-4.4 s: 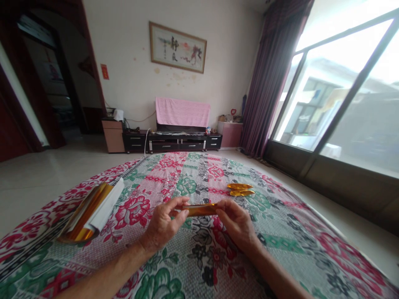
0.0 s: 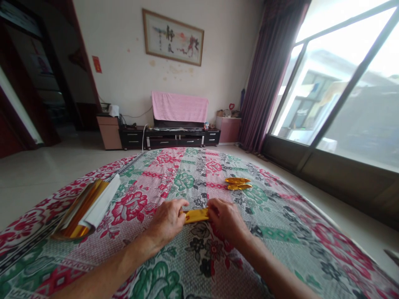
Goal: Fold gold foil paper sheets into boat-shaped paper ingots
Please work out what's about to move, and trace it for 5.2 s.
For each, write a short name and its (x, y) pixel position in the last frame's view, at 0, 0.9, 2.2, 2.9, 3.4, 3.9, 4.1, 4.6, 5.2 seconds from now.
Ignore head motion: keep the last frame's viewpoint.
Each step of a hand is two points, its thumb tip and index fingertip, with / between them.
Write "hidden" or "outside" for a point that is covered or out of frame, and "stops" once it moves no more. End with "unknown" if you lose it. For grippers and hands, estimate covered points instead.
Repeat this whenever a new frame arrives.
left hand: (182, 213)/(189, 207) (184, 214)/(190, 217) (189, 220)/(199, 220) (186, 220)/(200, 221) (189, 219)/(199, 221) (188, 219)/(199, 219) (180, 215)/(194, 202) (177, 212)/(187, 213) (182, 217)/(187, 217)
right hand: (212, 209)/(208, 211) (212, 208)/(207, 207) (211, 210)/(207, 212) (204, 215)/(205, 218) (215, 214)/(210, 216) (211, 211)/(202, 213) (205, 215)/(201, 221) (206, 217)/(198, 221) (200, 218)/(198, 218)

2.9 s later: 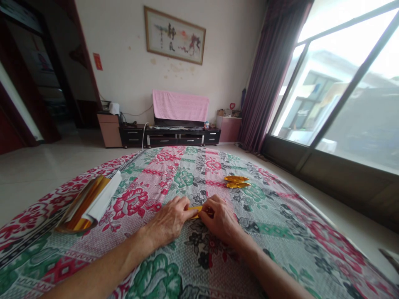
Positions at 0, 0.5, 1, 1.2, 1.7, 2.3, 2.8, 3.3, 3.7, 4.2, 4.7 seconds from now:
gold foil paper sheet: (196, 212) (200, 211) (198, 212) (192, 213) (191, 213) (190, 213) stops
left hand: (185, 215)/(199, 216) (188, 215)/(198, 216) (187, 214)/(198, 215) (179, 210)/(193, 198) (177, 208)/(187, 208) (182, 212)/(187, 213) (180, 213)/(186, 213) (178, 213)/(186, 213) (177, 213)/(186, 213) (175, 213)/(186, 198) (179, 203)/(186, 204)
right hand: (203, 211)/(204, 214) (214, 211)/(209, 212) (210, 207)/(201, 209) (204, 211)/(199, 216) (205, 213)/(197, 217) (199, 214)/(197, 214) (189, 215)/(195, 213) (180, 217)/(194, 210) (198, 212)/(197, 205) (200, 213)/(200, 206) (202, 210)/(195, 208)

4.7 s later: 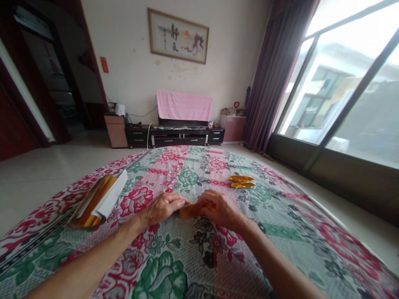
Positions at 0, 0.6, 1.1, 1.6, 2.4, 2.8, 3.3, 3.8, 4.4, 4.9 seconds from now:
gold foil paper sheet: (192, 211) (193, 201) (196, 197) (194, 197) (200, 207) (202, 210) (197, 231) (192, 230) (200, 201) (201, 197)
left hand: (184, 202)/(191, 204) (183, 202)/(194, 189) (185, 200)/(193, 192) (189, 203)/(196, 196) (192, 210)/(199, 209) (192, 216)/(196, 219) (186, 209)/(193, 217) (187, 207)/(199, 201) (189, 197)/(193, 193) (191, 192)/(197, 187)
right hand: (206, 209)/(199, 207) (205, 201)/(200, 203) (206, 195)/(201, 193) (202, 195)/(209, 179) (205, 205)/(198, 197) (213, 202)/(204, 194) (205, 200)/(195, 190) (205, 205)/(197, 198) (217, 197)/(212, 193) (216, 193)/(213, 193)

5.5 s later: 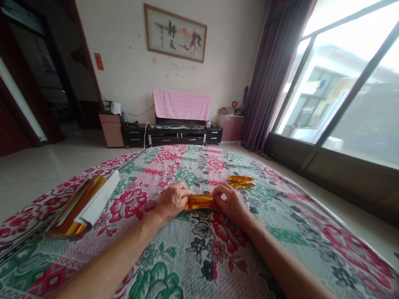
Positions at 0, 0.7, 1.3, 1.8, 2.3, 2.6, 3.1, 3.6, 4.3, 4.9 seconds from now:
left hand: (186, 195)/(195, 195) (188, 196)/(196, 189) (188, 192)/(197, 190) (191, 199)/(203, 191) (191, 195)/(197, 192) (191, 197)/(196, 198) (187, 200)/(196, 201) (186, 202)/(195, 205) stops
right hand: (218, 195)/(213, 197) (219, 195)/(214, 195) (215, 193)/(209, 193) (218, 190)/(214, 187) (218, 193)/(213, 193) (219, 194)/(213, 196) (220, 197)/(213, 198) (221, 198)/(213, 200) (218, 196)/(213, 198) (216, 194)/(213, 195)

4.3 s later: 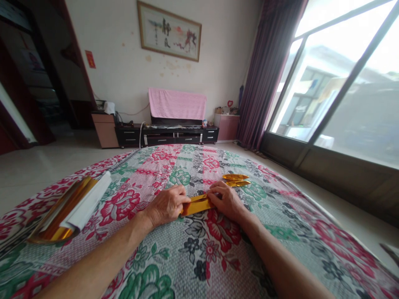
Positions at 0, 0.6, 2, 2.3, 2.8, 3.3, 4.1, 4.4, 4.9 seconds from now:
left hand: (180, 202)/(189, 206) (180, 202)/(189, 206) (180, 204)/(195, 201) (178, 204)/(186, 208) (179, 204)/(187, 210) (178, 203)/(187, 207) (175, 202)/(185, 207) (173, 203)/(183, 209) (184, 202)/(188, 198)

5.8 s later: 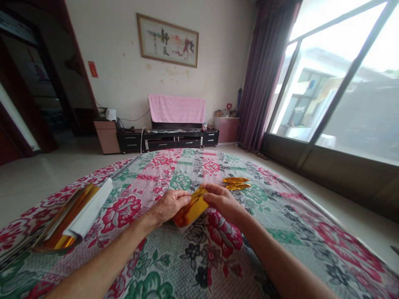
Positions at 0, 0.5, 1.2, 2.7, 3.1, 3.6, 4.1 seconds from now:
right hand: (205, 196)/(199, 188) (206, 197)/(201, 190) (206, 190)/(201, 195) (204, 193)/(202, 199) (204, 193)/(203, 201) (204, 194)/(202, 200) (204, 195)/(205, 203)

